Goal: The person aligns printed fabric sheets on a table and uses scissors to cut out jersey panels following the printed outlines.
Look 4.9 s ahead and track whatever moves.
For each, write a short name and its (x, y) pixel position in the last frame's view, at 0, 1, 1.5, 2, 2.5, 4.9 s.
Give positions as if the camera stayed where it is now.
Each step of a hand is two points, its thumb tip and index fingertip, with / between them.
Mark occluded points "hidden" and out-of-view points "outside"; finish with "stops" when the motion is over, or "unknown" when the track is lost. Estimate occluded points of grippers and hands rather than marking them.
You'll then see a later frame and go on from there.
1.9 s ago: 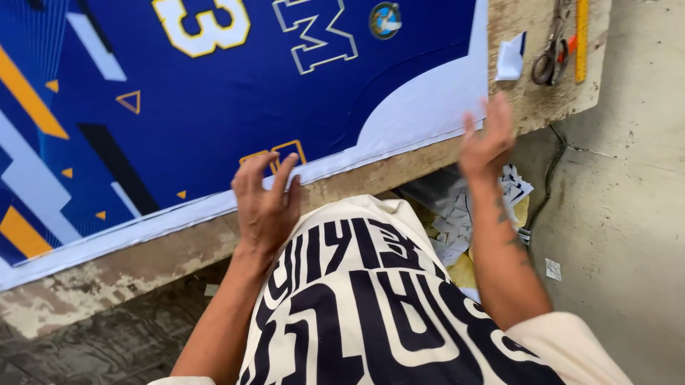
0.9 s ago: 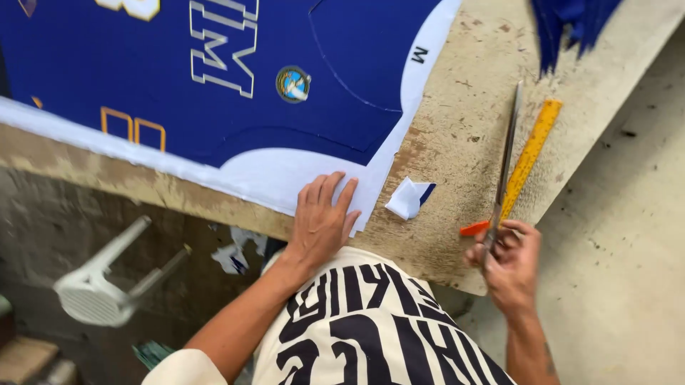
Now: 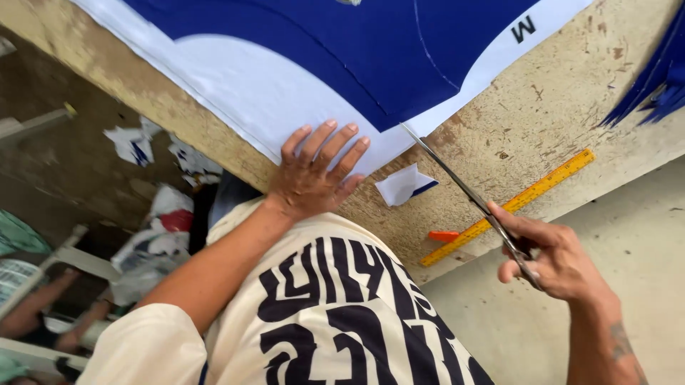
large metal scissors: (487, 212) (451, 188) (426, 157) (417, 108) (415, 96) outside
curved white and blue fabric offcut: hidden (275, 97) (275, 97) (275, 97) (275, 97) (347, 86)
left hand: (363, 173)/(367, 139) (358, 172)/(365, 135) (353, 171)/(359, 136) (348, 175)/(348, 137) (299, 133)/(285, 94) (298, 120)/(279, 84)
right hand: (499, 272)/(492, 209) (466, 255)/(465, 190) (449, 225)/(447, 167) (450, 179)/(446, 124) (470, 181)/(453, 93) outside

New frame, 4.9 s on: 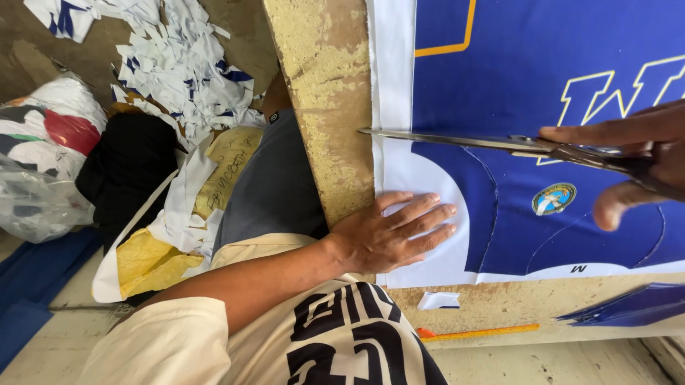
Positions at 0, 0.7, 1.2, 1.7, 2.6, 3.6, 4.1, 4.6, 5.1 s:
large metal scissors: (541, 148) (427, 244) (404, 211) (398, 190) (401, 209) (404, 117) (406, 56) outside outside
curved white and blue fabric offcut: (433, 198) (135, 153) (175, 34) stops
left hand: (434, 246)/(452, 226) (283, 131)/(232, 51) (385, 90)/outside (388, 89)/outside (390, 97)/outside (406, 98)/outside outside outside unknown
right hand: (608, 227)/(538, 128) (417, 312)/(430, 249) (393, 277)/(407, 205) (377, 263)/(407, 193) (378, 272)/(410, 208) (367, 205)/(422, 127) (376, 145)/(413, 71) (369, 28)/outside outside

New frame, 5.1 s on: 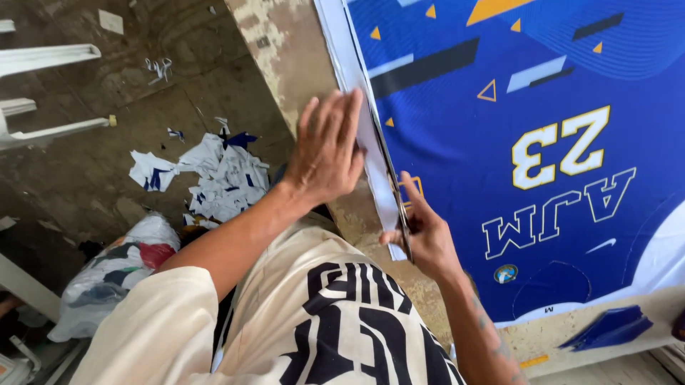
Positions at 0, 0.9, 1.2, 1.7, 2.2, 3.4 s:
large metal scissors: (394, 187) (373, 105) (372, 92) (357, 37) outside (204, 36)
left hand: (363, 147)/(359, 93) (369, 105)/outside (348, 18)/outside (343, 24)/outside (341, 16)/outside outside
right hand: (375, 238)/(405, 178) (366, 147)/(382, 106) (369, 145)/(383, 107) (347, 101)/(371, 61) (325, 50)/(351, 11) (124, 50)/(202, 57)

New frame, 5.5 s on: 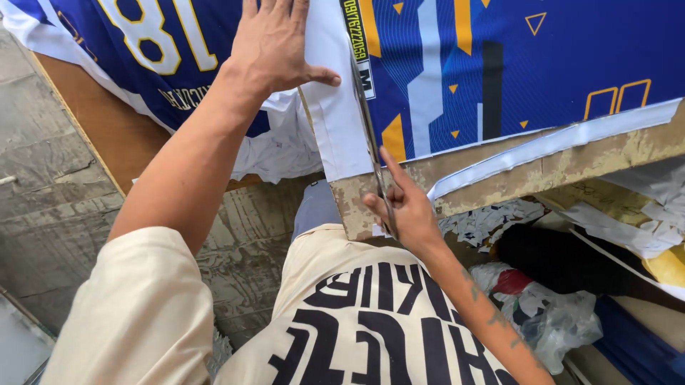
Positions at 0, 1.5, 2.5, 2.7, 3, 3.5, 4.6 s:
large metal scissors: (374, 155) outside outside outside outside outside outside
long narrow white fabric strip: (541, 148) (541, 148) (541, 148) (541, 148) (541, 148) (541, 148) (620, 147)
wide white fabric strip: (337, 112) (337, 112) (337, 112) (337, 112) (337, 112) (315, 30) (521, 216)
left hand: (340, 80)/outside outside outside outside outside outside (612, 218)/(622, 207)
right hand: (364, 198)/(385, 149) (318, 12)/outside outside outside outside outside outside

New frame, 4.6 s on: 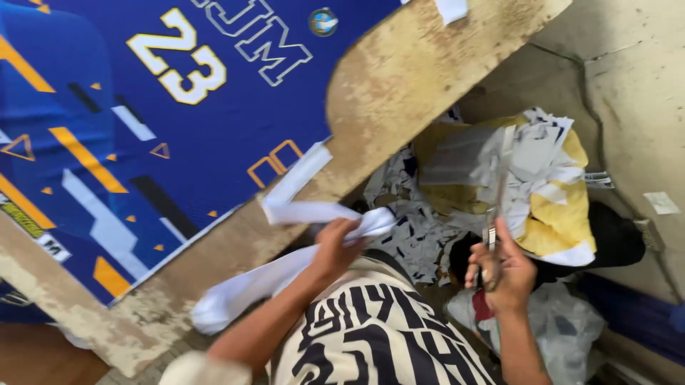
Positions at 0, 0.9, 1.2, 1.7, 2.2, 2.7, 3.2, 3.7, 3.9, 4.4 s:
large metal scissors: (495, 214) (428, 103) (416, 73) (410, 67) (407, 49) (405, 37) outside outside outside outside
left hand: (366, 238)/(363, 226) (364, 11)/(369, 7) (368, 3)/outside outside outside outside outside outside outside outside
right hand: (496, 237)/(498, 213) (436, 129)/(431, 117) (415, 98)/(420, 89) (408, 91)/(420, 79) (396, 84)/(410, 60) (395, 64)/(408, 53) (529, 0)/outside outside outside outside

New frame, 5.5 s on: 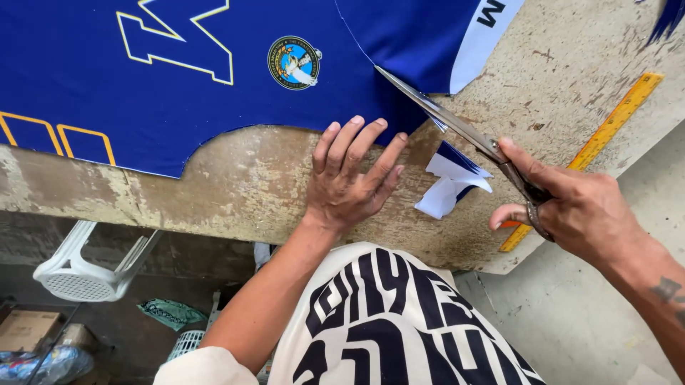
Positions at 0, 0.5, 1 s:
large metal scissors: (487, 148) (455, 157) (420, 159)
left hand: (401, 163)/(403, 136) (395, 177)/(396, 141) (366, 198)/(378, 161)
right hand: (491, 228)/(504, 144) (454, 234)/(470, 158) (440, 215)/(434, 157)

